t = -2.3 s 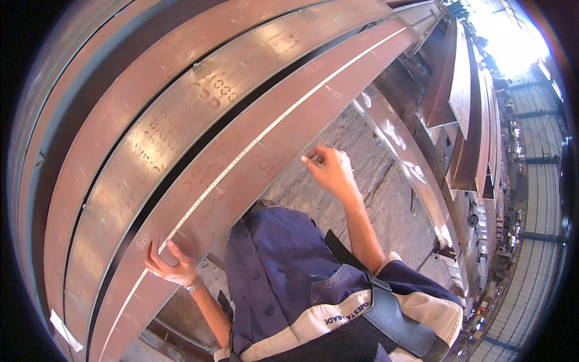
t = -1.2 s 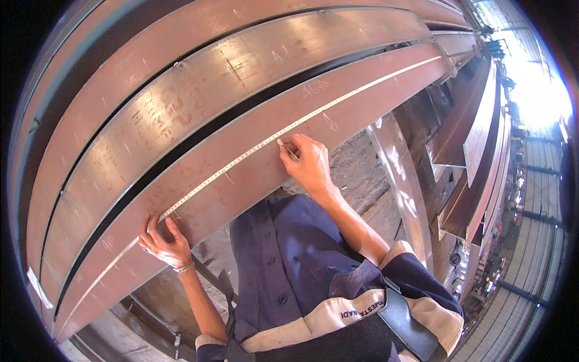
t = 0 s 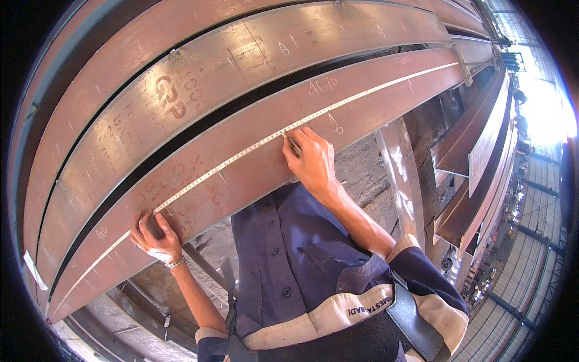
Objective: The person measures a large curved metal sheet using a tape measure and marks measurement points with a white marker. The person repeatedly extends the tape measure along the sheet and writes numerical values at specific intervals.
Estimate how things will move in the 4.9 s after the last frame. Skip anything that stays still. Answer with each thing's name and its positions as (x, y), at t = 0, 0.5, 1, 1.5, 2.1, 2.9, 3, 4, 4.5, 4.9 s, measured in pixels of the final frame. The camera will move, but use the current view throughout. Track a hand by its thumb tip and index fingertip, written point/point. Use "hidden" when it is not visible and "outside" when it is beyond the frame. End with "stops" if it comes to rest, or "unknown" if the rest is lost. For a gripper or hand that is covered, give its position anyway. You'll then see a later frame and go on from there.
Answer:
white chalk marker stick: (291, 142) (298, 151) (295, 141) (292, 141) (291, 140) (329, 145) (328, 142) (369, 151) (360, 118) (353, 114)
left hand: (157, 212)/(148, 212) (156, 212)/(148, 212) (156, 211)/(148, 211) (156, 211)/(148, 212) (157, 211)/(148, 211) (155, 211)/(146, 211) (155, 211)/(146, 212) (153, 206)/(143, 207) (184, 201)/(174, 202) (254, 164)/(242, 155)
right hand: (287, 141)/(287, 135) (298, 149)/(300, 146) (291, 137)/(293, 130) (287, 138)/(288, 133) (286, 137)/(288, 133) (333, 135)/(320, 126) (334, 134)/(322, 125) (358, 139)/(349, 140) (344, 114)/(345, 114) (340, 111)/(339, 108)

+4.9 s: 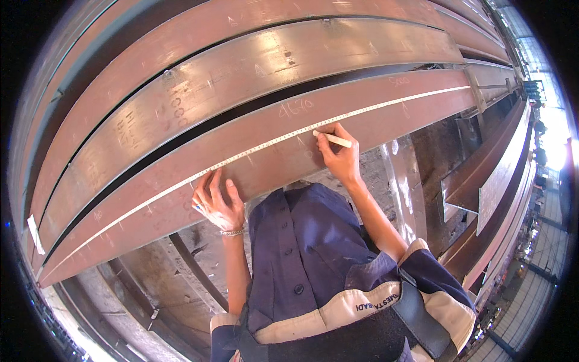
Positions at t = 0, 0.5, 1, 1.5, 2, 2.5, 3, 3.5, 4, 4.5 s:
white chalk marker stick: (334, 138) (330, 138) (329, 138) (328, 139) (325, 137) (331, 132) (348, 128) (370, 125) stops
right hand: (320, 135)/(319, 132) (317, 134)/(318, 131) (315, 134)/(317, 131) (316, 134)/(316, 131) (314, 135)/(316, 132) (317, 131)/(318, 128) (334, 125)/(333, 121) (360, 119)/(358, 115) stops

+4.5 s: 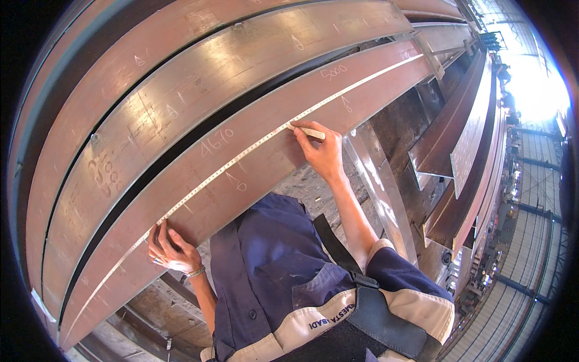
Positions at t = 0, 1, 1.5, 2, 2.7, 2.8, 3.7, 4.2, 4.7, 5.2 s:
white chalk marker stick: (308, 131) (315, 126) (313, 126) (312, 126) (310, 124) (318, 132) (328, 171) (357, 187) (376, 198) (378, 113)
right hand: (297, 130)/(294, 124) (303, 125)/(300, 119) (302, 126)/(300, 120) (302, 126)/(299, 120) (301, 125)/(299, 119) (310, 129)/(308, 123) (318, 174)/(320, 172) (321, 253)/(328, 255) (372, 194)/(370, 196) (371, 111)/(367, 107)

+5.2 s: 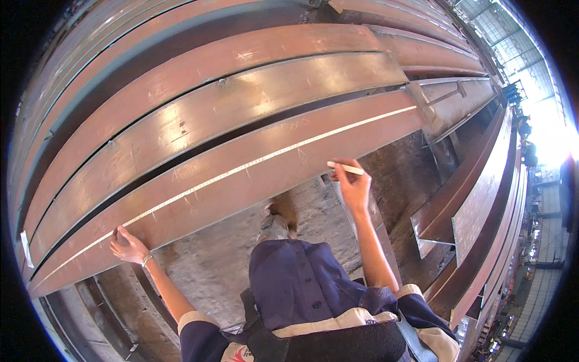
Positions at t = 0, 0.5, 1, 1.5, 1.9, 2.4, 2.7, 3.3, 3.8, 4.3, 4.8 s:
white chalk marker stick: (346, 167) (320, 154) (317, 154) (313, 155) (312, 155) (309, 152) (331, 137) (334, 150) (353, 151) (361, 139) (377, 147)
left hand: (119, 225)/(115, 230) (119, 230)/(115, 236) (116, 235)/(114, 241) (116, 236)/(114, 243) (115, 236)/(113, 244) (115, 237)/(114, 244) (115, 236)/(114, 243) (115, 237)/(113, 244) (114, 234)/(112, 241) (168, 197)/(160, 198) (238, 182)/(231, 178)
right hand: (338, 165)/(335, 161) (311, 152)/(310, 149) (308, 152)/(308, 148) (305, 154)/(304, 149) (304, 154)/(304, 148) (303, 152)/(303, 148) (322, 139)/(322, 137) (326, 149)/(324, 147) (344, 149)/(343, 146) (352, 136)/(350, 135) (369, 142)/(367, 140)

